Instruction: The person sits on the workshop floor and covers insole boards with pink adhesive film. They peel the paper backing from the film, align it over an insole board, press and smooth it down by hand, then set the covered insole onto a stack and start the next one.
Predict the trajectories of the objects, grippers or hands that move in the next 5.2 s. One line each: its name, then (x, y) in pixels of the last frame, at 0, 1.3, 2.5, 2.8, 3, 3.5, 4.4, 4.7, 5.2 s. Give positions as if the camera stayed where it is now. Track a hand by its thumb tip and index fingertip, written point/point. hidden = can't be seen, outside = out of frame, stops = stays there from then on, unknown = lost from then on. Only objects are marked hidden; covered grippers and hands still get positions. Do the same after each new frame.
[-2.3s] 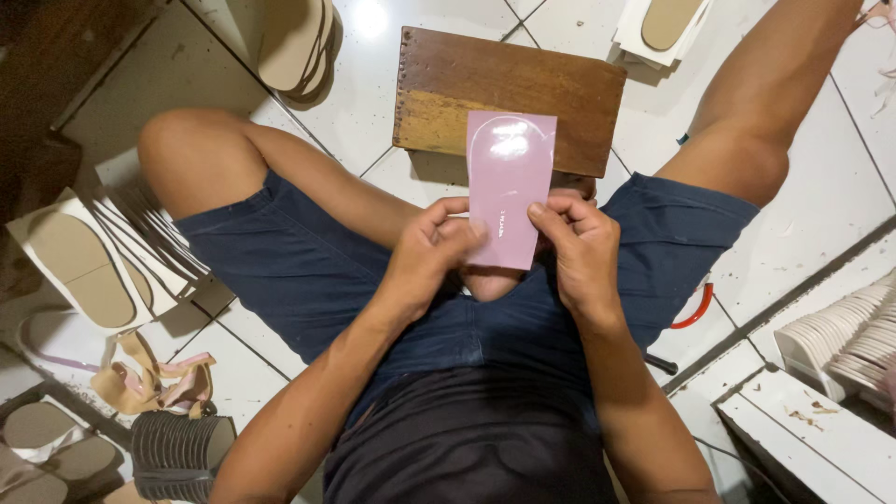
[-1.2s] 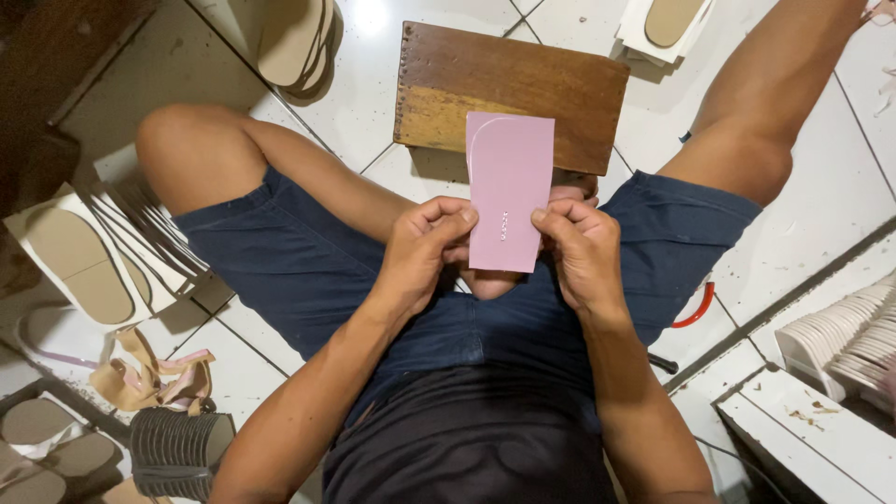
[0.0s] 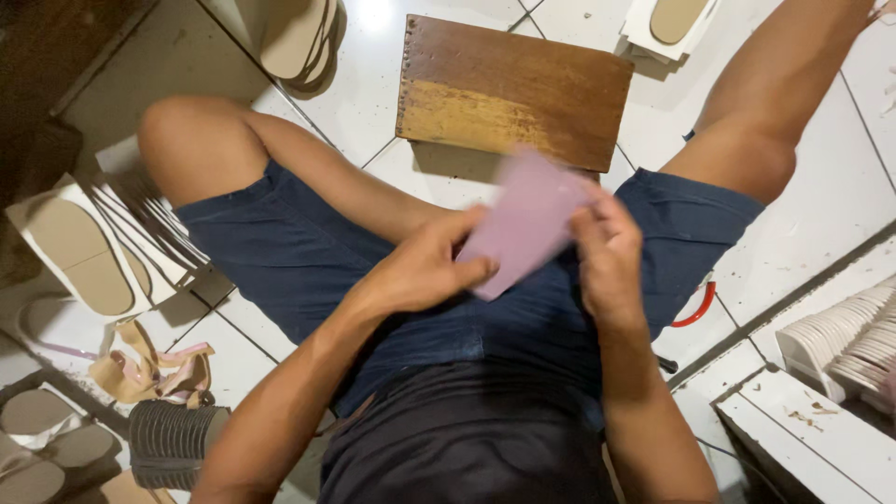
pink film sheet with white back: (524, 224) (499, 249) (515, 123) (536, 103) (551, 120) (539, 116) (513, 173) (542, 146) (507, 235)
left hand: (498, 264)/(518, 228) (498, 255)/(492, 180) (467, 198)/(495, 139) (452, 190)/(484, 145) (433, 207)/(456, 178) (449, 192)/(484, 143) (466, 201)/(473, 204) (498, 235)/(502, 229) (468, 208)/(494, 199)
right hand: (577, 209)/(570, 184) (511, 220)/(530, 213) (579, 113)/(582, 102) (489, 162)/(502, 108) (399, 189)/(392, 102) (657, 52)/(630, 12) (547, 204)/(537, 192) (562, 190)/(553, 180) (568, 221)/(571, 196)

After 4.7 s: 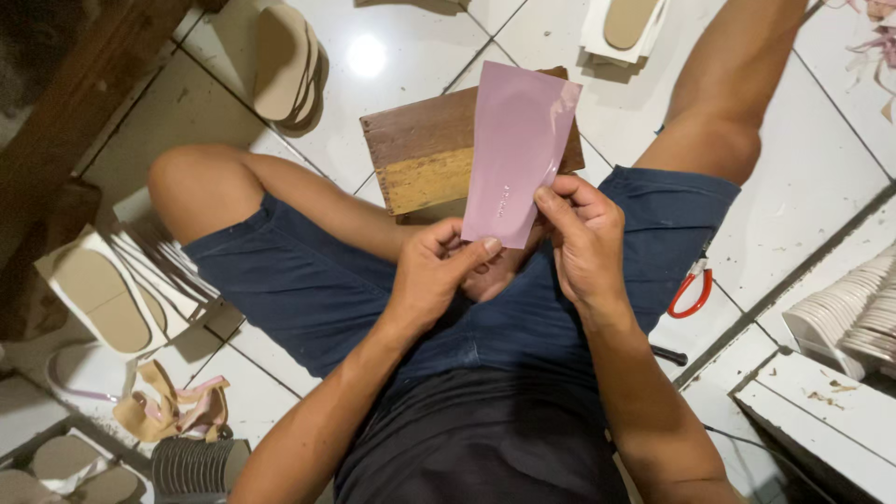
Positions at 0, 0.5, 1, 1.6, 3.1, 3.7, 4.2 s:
pink film sheet with white back: (517, 154) (492, 240) (496, 205) (855, 6) (632, 0) stops
tan insole board: hidden (492, 232) (496, 205) (850, 7) outside stops
pink film sheet with white back: hidden hidden hidden hidden outside (530, 96) (487, 150)
tan insole board: hidden hidden hidden hidden (304, 42) (450, 282) (412, 213)
left hand: (489, 244)/(492, 237) (455, 220)/(481, 210) (445, 197)/(474, 194) (440, 220)/(447, 207) (334, 44)/(287, 10) (472, 260)/(471, 231) (378, 192)/(366, 174)
right hand: (544, 194)/(534, 186) (549, 220)/(549, 196) (524, 241)/(517, 230) (833, 52)/(827, 35) outside (572, 97)/(556, 81) (452, 254)/(448, 217)

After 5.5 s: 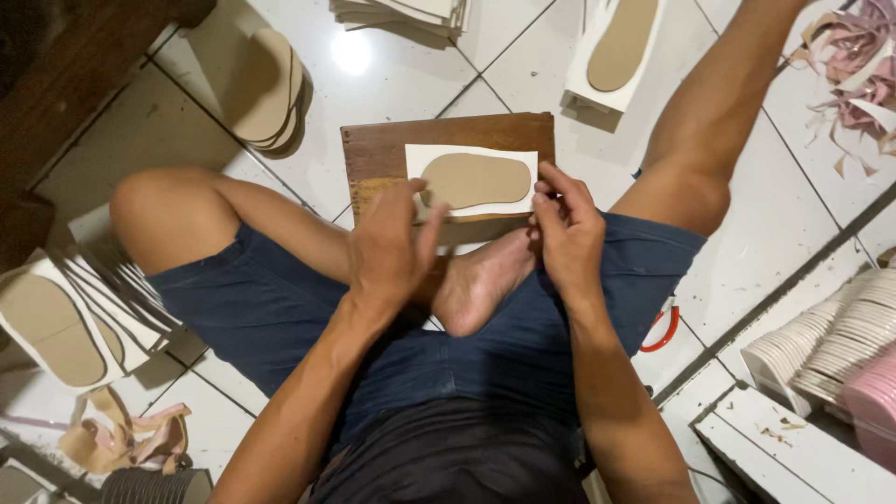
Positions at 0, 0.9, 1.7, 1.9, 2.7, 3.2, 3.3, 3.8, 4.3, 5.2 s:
pink film sheet with white back: (473, 182) (493, 273) (473, 291) (492, 274) (490, 276) (486, 278) (487, 279) (477, 302) (470, 223) (483, 259)
tan insole board: (476, 179) hidden (482, 235) hidden hidden hidden hidden hidden hidden (488, 198)
left hand: (445, 210)/(421, 183) (462, 232)/(464, 230) (482, 285)/(480, 238) (483, 299)/(483, 248) (482, 301)/(486, 253) (480, 303)/(483, 257) (474, 298)/(476, 255) (461, 241)/(463, 247) (438, 238)/(433, 211) (479, 277)/(475, 238)
right hand: (537, 196)/(544, 167) (531, 233)/(519, 233) (506, 274)/(517, 270) (518, 260)/(527, 254) (517, 261)/(526, 255) (513, 266)/(519, 251) (511, 266)/(515, 252) (497, 284)/(498, 280) (534, 241)/(559, 214) (509, 254)/(523, 237)

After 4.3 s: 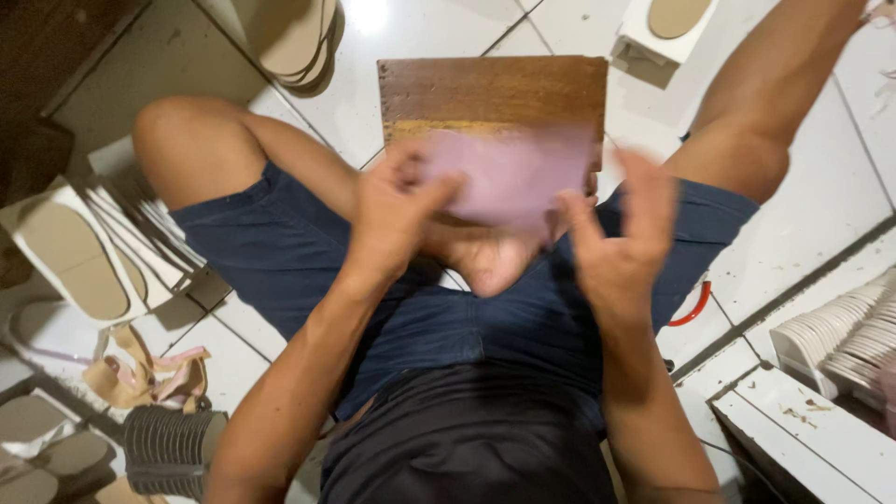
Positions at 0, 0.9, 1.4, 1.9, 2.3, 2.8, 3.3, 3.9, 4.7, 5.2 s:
pink film sheet with white back: (507, 176) (516, 216) (525, 189) (517, 199) (516, 185) (546, 153) (527, 177) (528, 188) (517, 132) (551, 135)
left hand: (470, 192)/(466, 164) (510, 236)/(508, 195) (504, 244)/(506, 195) (470, 210)/(479, 216) (471, 209)/(483, 211) (495, 223)/(500, 223) (492, 224)/(491, 195) (492, 230)/(496, 208) (465, 211)/(487, 154) (434, 202)/(463, 172)
right hand: (573, 200)/(603, 171) (543, 214)/(559, 197) (545, 207)/(558, 198) (549, 215)/(535, 215) (550, 203)/(541, 202) (567, 194)/(561, 186) (574, 174)/(591, 150) (519, 226)/(563, 162) (576, 127)/(592, 104) (451, 157)/(465, 66)

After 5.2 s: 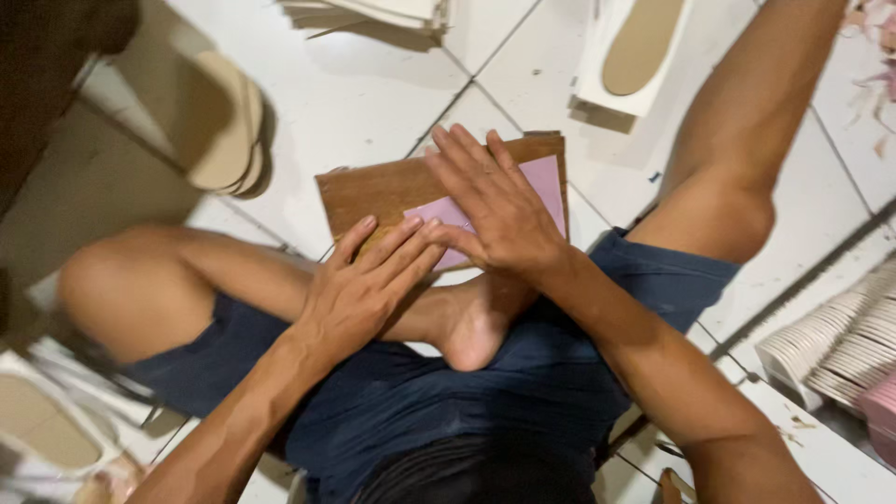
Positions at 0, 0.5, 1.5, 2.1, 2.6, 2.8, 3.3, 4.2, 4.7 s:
pink film sheet with white back: (515, 204) (494, 226) (495, 331) (477, 327) (509, 308) (536, 248) (495, 277) (645, 52) (645, 52)
tan insole board: hidden hidden hidden hidden (510, 307) (535, 255) (495, 286) (646, 51) (646, 51)
left hand: (404, 280)/(430, 246) (454, 278)/(457, 241) (454, 292)/(465, 291) (447, 286)/(458, 264) (518, 386)/(529, 379) (474, 342)/(480, 306) (465, 297)/(472, 281) (415, 256)/(422, 240) (253, 46)/(233, 40)
right hand: (414, 243)/(414, 151) (643, 176)/(623, 163) (533, 280)/(524, 280) (511, 284)/(502, 280) (564, 262)/(535, 258) (560, 267)/(547, 255) (523, 283)/(511, 270) (625, 104)/(687, 52) (599, 120)/(616, 92)

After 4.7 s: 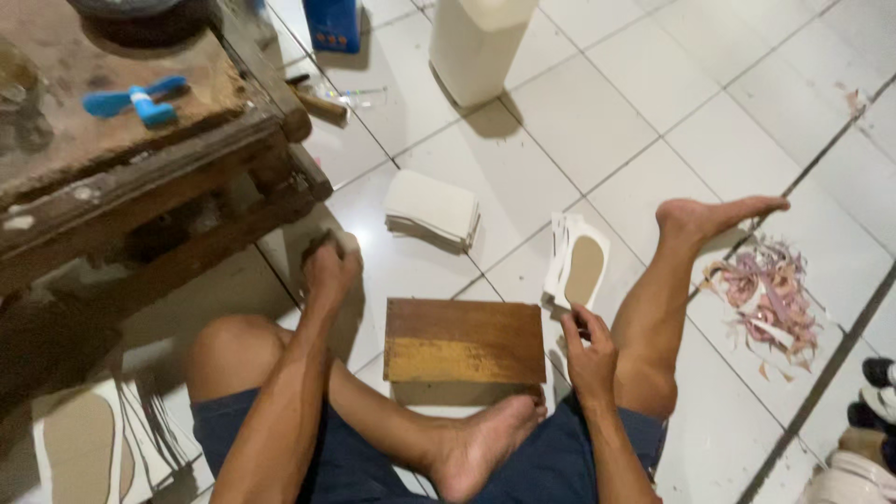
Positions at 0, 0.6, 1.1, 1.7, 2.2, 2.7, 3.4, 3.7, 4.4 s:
pink film sheet with white back: (431, 203) (424, 198) (423, 193) (481, 273) (476, 330) (473, 329) (473, 329) (473, 329) (484, 426)
tan insole board: hidden (351, 255) (361, 273) (417, 332) (400, 381) (481, 355) (472, 351) (468, 347) hidden
left hand: (361, 230)/(347, 228) (350, 230)/(342, 223) (358, 235)/(355, 206) (432, 293)/(443, 274) (405, 337)/(413, 317) (435, 350)/(429, 357) (433, 348)/(425, 363) (436, 344)/(417, 360) (447, 408)/(451, 404)
right hand: (563, 309)/(572, 294) (431, 229)/(440, 203) (437, 203)/(454, 191) (535, 272)/(525, 260) (507, 373)/(499, 348) (516, 373)/(523, 348) (509, 367)/(519, 356) (478, 380)/(497, 331) (507, 405)/(504, 401)

